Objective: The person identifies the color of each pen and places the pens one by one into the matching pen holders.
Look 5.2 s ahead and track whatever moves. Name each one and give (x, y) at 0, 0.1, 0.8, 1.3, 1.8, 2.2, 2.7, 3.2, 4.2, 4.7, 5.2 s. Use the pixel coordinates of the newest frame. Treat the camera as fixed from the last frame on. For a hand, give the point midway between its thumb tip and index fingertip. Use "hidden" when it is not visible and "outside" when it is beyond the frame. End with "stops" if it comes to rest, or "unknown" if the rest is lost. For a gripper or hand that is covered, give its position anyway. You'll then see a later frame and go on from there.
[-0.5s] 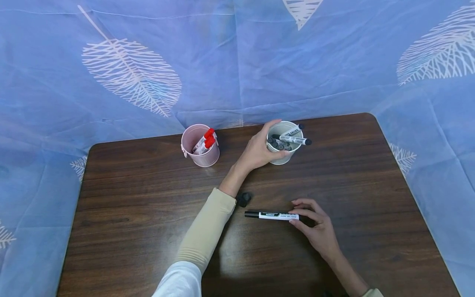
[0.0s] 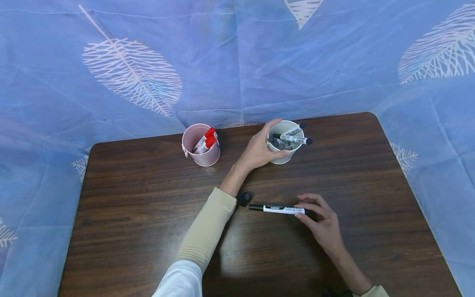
white marker with black cap: (278, 209) (280, 207) (288, 196) (293, 186) (300, 174) (307, 165) (312, 149) (311, 142) (304, 130) (295, 131) (283, 131)
right hand: (302, 211) (304, 208) (314, 197) (319, 187) (328, 174) (334, 166) (341, 150) (340, 142) (327, 127) (318, 125) (320, 122)

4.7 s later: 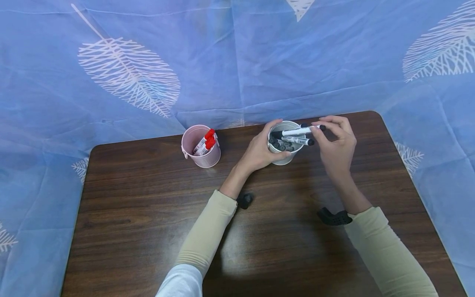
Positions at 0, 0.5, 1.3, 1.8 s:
white marker with black cap: (296, 131) (284, 131) stops
left hand: (292, 136) (292, 136) (286, 136) (273, 143)
right hand: (320, 125) (322, 122) (315, 127) (312, 133)

